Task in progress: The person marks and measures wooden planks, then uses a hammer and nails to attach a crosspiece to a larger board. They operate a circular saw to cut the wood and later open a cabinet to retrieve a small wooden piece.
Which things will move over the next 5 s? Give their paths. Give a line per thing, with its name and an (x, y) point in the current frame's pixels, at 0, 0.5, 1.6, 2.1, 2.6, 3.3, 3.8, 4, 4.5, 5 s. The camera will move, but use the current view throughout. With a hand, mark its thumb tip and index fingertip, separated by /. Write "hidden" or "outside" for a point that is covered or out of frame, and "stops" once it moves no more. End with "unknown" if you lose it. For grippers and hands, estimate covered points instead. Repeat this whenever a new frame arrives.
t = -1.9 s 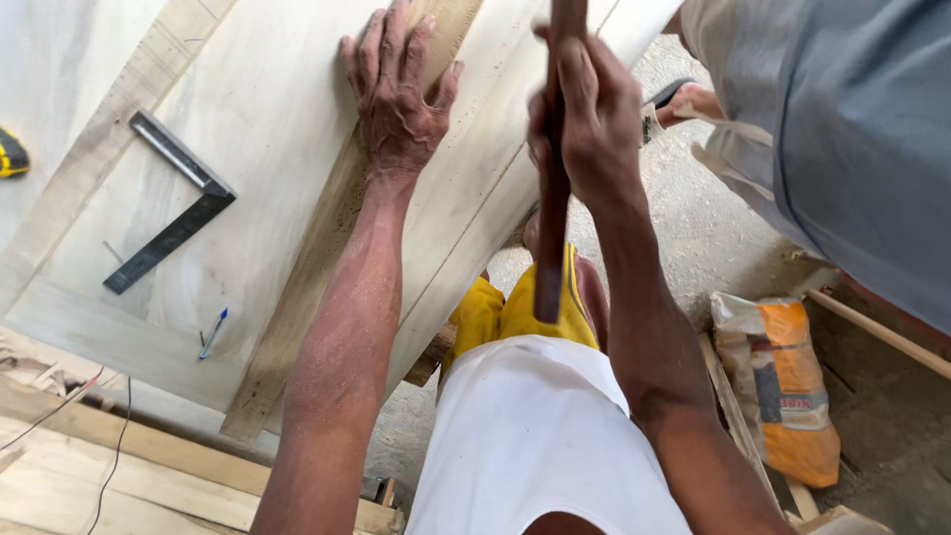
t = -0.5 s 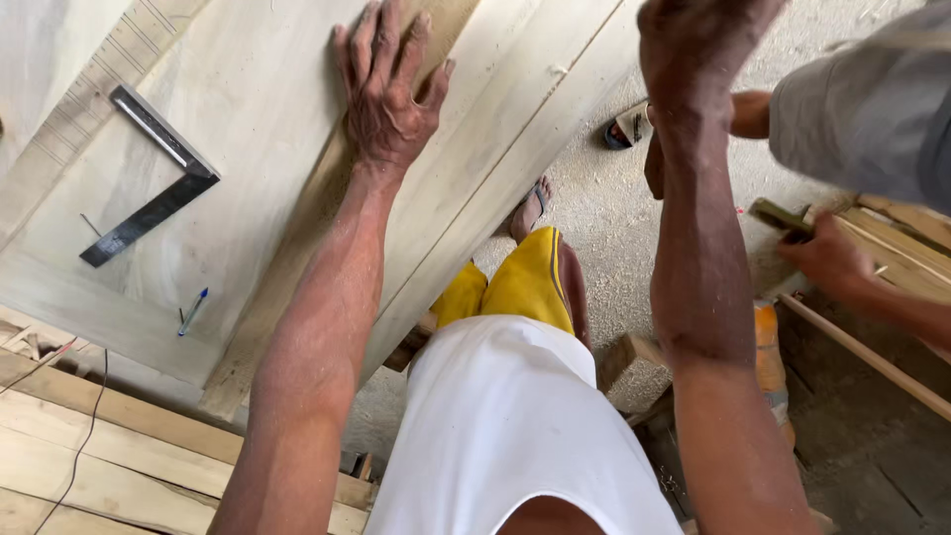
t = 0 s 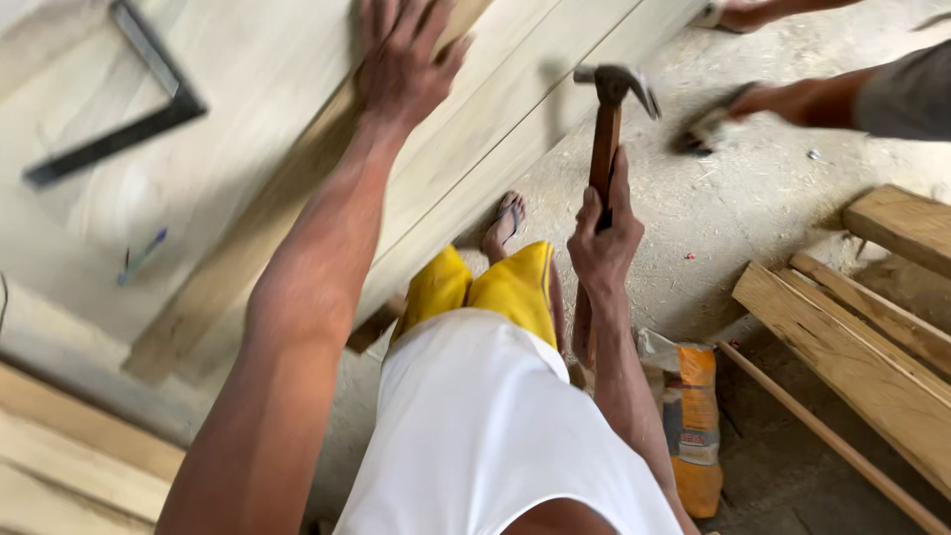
claw hammer with wooden handle: (600, 193) (452, 284) (440, 198) (761, 48) outside outside outside outside outside outside
left hand: (473, 29)/outside (301, 206)/(241, 166) (292, 228)/(259, 208) (298, 233)/(256, 211) outside outside outside outside outside outside
right hand: (595, 192)/(626, 152) (461, 289)/(458, 254) (452, 216)/(432, 182) (751, 34)/outside outside outside outside outside outside outside

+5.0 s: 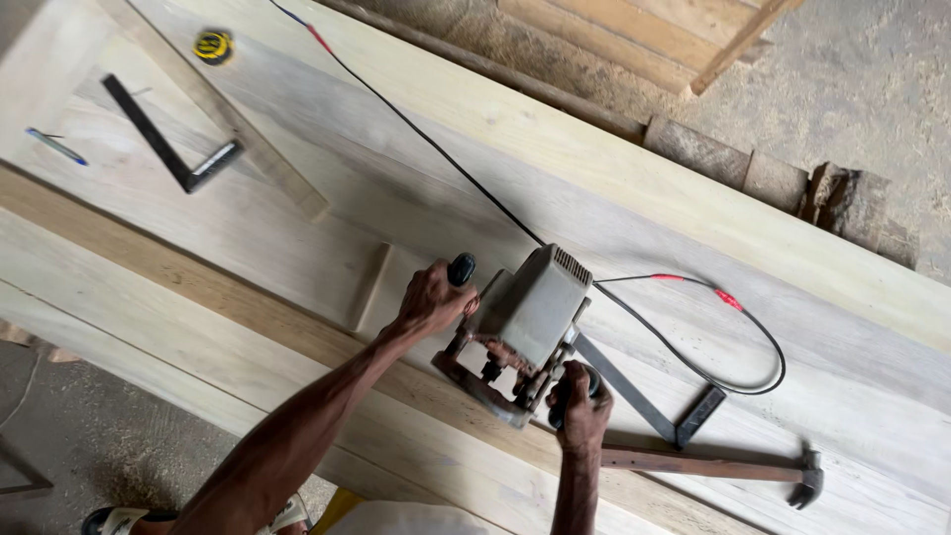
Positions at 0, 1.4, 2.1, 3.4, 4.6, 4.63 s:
gray electric plunge router with black handles: (520, 330) outside outside outside outside outside
left hand: (475, 286)/(459, 296) outside outside outside/(11, 154) outside outside
right hand: (577, 366)/(561, 366) (68, 289)/(76, 293) (15, 277)/(54, 270) outside outside outside

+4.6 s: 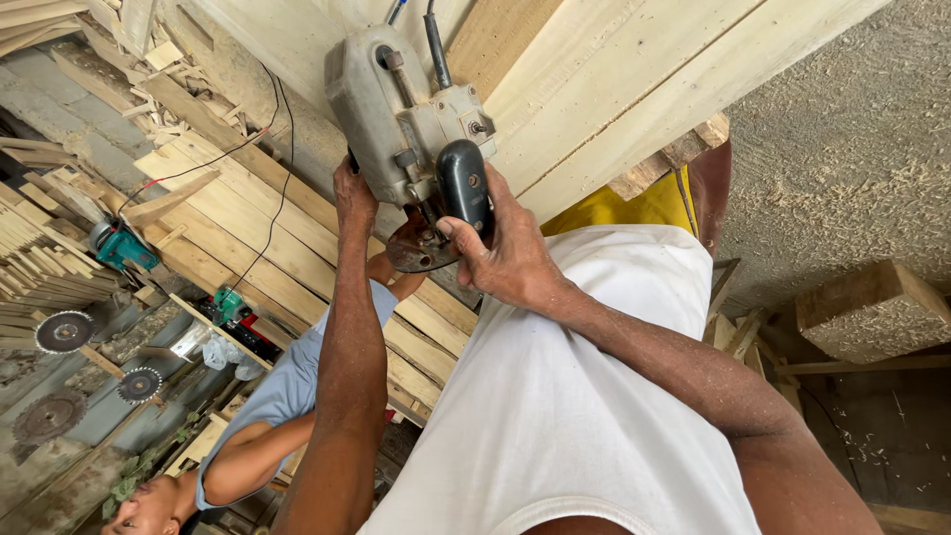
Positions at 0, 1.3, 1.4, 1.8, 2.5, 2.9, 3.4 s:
gray electric plunge router with black handles: (409, 141) (397, 126) (396, 122) (408, 103) (418, 2) outside hidden
left hand: (364, 151)/(373, 151) (359, 131)/(349, 113) (356, 126)/(348, 106) (355, 84)/(353, 84) outside/(320, 3) (374, 98)/(371, 105) (522, 232)/(521, 222)
right hand: (445, 226)/(477, 157) (416, 249)/(454, 133) (417, 246)/(453, 128) (416, 232)/(453, 116) (495, 199)/(553, 142) (595, 271)/(620, 265) (527, 337)/(527, 328)

